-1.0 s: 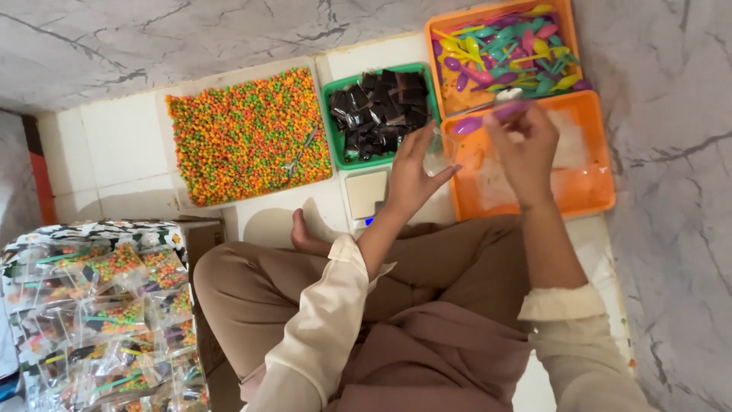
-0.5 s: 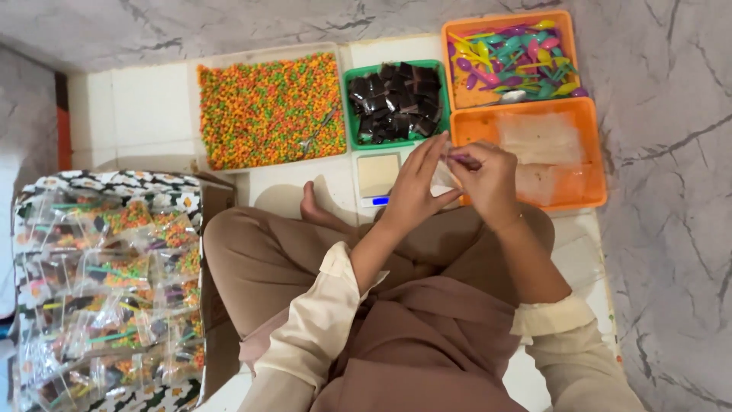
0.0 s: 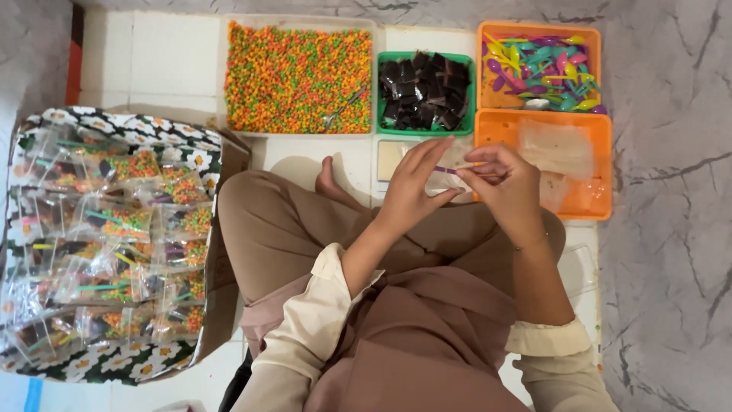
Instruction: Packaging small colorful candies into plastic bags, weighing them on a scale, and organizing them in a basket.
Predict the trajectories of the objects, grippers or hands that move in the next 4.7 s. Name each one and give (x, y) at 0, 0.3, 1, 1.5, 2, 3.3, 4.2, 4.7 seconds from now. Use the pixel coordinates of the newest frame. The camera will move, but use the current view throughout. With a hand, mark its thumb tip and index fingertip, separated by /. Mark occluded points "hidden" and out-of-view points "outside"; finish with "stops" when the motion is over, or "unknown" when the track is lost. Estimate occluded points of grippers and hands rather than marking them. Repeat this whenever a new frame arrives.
purple plastic spoon: (450, 171) (427, 161) (219, 64) (199, 37) (206, 48) hidden hidden hidden
small clear plastic bag: (448, 169) (425, 169) (223, 54) (202, 33) (211, 41) (214, 37) (256, 43) (229, 36)
metal spoon: (344, 109) (344, 109) (344, 109) (324, 103) (305, 86) (302, 71) (283, 26) (319, 62)
left hand: (460, 189)/(452, 140) (430, 186)/(426, 145) (249, 69)/(205, 24) (231, 54)/(178, 9) (238, 58)/(191, 23) (232, 45)/(192, 25) (275, 61)/(238, 33) (244, 34)/(221, 28)
right hand: (460, 175)/(471, 155) (431, 168)/(440, 158) (348, 82)/(346, 78) (325, 66)/(325, 76) (321, 54)/(313, 62) (308, 45)/(303, 54) outside (322, 24)/(326, 50)

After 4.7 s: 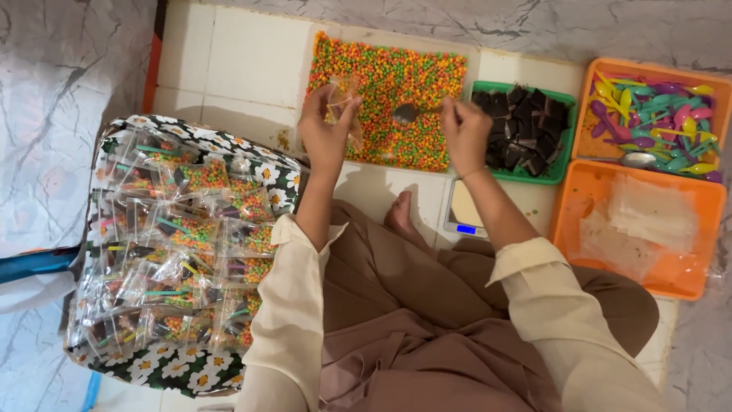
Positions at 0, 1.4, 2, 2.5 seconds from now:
small clear plastic bag: (341, 97) (369, 138) (448, 218) (471, 268)
metal spoon: (417, 112) (447, 150) hidden hidden
left hand: (358, 98)/(334, 87) (395, 144)/(355, 121) (471, 229)/(443, 198) (491, 292)/(431, 209)
right hand: (445, 97)/(441, 123) (488, 140)/(476, 163) (475, 224)/(467, 215) (536, 294)/(509, 282)

